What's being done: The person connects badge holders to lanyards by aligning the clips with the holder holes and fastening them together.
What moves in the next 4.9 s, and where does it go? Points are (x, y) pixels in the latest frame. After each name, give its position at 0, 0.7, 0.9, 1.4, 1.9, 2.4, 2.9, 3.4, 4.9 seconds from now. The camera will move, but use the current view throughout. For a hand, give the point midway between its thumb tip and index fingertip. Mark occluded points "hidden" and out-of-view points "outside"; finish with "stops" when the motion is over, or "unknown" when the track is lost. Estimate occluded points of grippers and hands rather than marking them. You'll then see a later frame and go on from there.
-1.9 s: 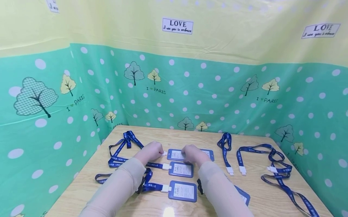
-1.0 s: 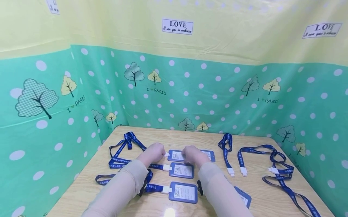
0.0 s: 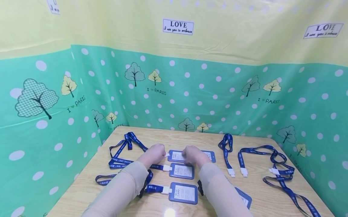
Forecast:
left hand: (162, 157) (162, 157) (162, 157) (163, 157) (163, 157) (163, 157) (163, 157) (163, 157) (174, 138)
right hand: (181, 161) (181, 161) (181, 161) (180, 161) (180, 160) (180, 160) (180, 160) (180, 160) (195, 137)

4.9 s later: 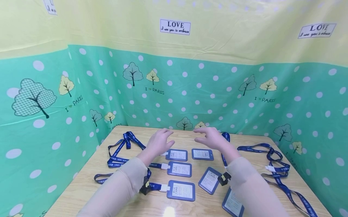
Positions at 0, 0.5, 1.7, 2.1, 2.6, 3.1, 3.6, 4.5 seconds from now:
blue lanyard with white clip: (226, 138) (226, 138) (226, 138) (226, 138) (226, 138) (226, 138) (226, 138) (226, 147)
left hand: (172, 137) (182, 139) (198, 152) (201, 156) (201, 162) (202, 166) (203, 169) unknown
right hand: (192, 136) (207, 135) (229, 146) (228, 152) (228, 160) (227, 167) (227, 171) (226, 174)

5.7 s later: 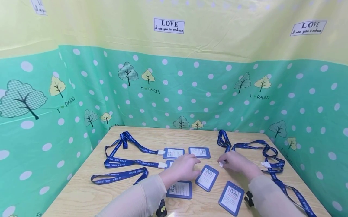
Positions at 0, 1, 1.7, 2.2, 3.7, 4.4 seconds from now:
left hand: (200, 169) (197, 163) (193, 156) (191, 147) (193, 157) (190, 156)
right hand: (219, 166) (217, 159) (216, 156) stops

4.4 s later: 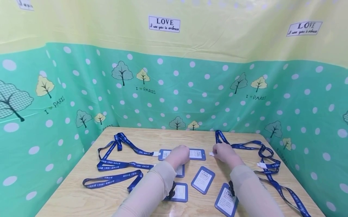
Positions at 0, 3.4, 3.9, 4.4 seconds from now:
left hand: (186, 157) (187, 132) (190, 131) (186, 160)

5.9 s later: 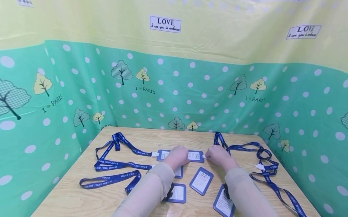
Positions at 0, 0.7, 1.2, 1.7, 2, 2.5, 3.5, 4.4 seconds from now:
blue lanyard with white clip: (219, 140) (219, 140) (219, 140) (219, 140) (219, 140) (219, 140) (218, 147) (218, 147)
left hand: (186, 161) (186, 162) (186, 161) (185, 161) (185, 162) (184, 160) (189, 147) (198, 150)
right hand: (205, 159) (205, 158) (204, 159) (205, 159) (205, 159) (203, 160) (209, 138) (218, 143)

